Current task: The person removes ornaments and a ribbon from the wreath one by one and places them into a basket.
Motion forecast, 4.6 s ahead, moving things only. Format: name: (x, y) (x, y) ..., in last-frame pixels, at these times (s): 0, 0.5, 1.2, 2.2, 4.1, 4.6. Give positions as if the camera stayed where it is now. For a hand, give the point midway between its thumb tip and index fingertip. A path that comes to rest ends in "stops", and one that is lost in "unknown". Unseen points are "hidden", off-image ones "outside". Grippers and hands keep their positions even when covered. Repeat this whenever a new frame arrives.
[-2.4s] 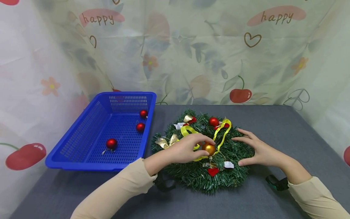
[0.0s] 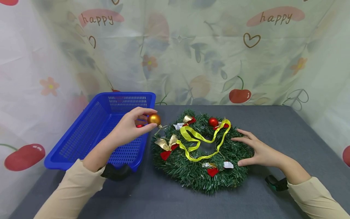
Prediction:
gold ball ornament: (154, 120) (141, 113) (134, 109) (130, 106) (134, 152) (134, 152)
left hand: (157, 119) (145, 112) (136, 108) (132, 106) (135, 115) (140, 111)

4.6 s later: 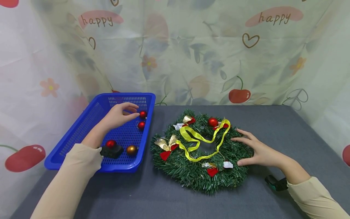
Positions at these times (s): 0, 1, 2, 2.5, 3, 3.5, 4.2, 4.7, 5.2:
red ball ornament: (213, 122) (213, 122) (213, 122) (213, 123) (213, 123) (213, 122) (203, 120) (196, 119) (189, 120)
left hand: (140, 112) (194, 124) (215, 120) (215, 121) (214, 123) (213, 122) (204, 120) (198, 119) (191, 120)

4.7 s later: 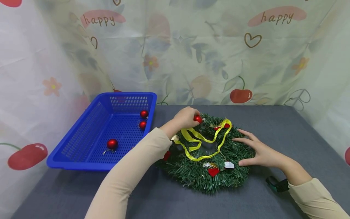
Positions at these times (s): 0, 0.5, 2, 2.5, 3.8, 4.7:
red ball ornament: (197, 119) (190, 120) (186, 122) (183, 117) (169, 113) (148, 107)
left hand: (199, 119) (192, 119) (188, 121) (186, 117) (171, 113) (149, 107)

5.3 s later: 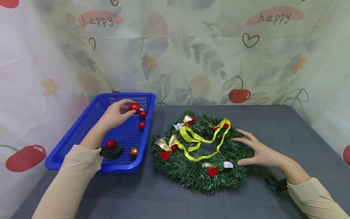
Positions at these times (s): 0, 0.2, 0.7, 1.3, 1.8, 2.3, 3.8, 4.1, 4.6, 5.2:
red ball ornament: (135, 108) (132, 110) (130, 112) (131, 117) (130, 120) (130, 122) hidden (136, 135) stops
left hand: (137, 108) (135, 109) (132, 112) (134, 116) (133, 119) (133, 121) (161, 123) (181, 134) (194, 144) (188, 145)

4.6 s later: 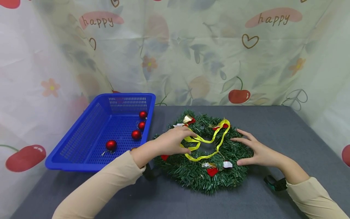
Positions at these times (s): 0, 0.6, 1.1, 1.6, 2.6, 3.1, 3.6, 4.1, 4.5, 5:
yellow ribbon: (203, 141) (203, 140) (203, 140) (202, 139) (201, 135) (199, 130) (195, 123) (184, 120) (178, 114) (171, 110)
left hand: (193, 144) (188, 145) (187, 144) (191, 143) (188, 129) (185, 122) (179, 114) (171, 105) (164, 97) (155, 89)

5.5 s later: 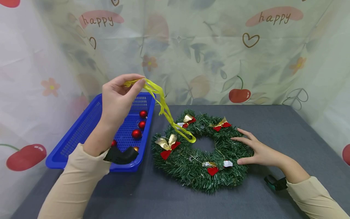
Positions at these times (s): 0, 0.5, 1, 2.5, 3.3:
yellow ribbon: (163, 105) (155, 101) (147, 95) (124, 112) (129, 131)
left hand: (146, 81) (135, 75) (121, 66) (115, 86) (128, 108)

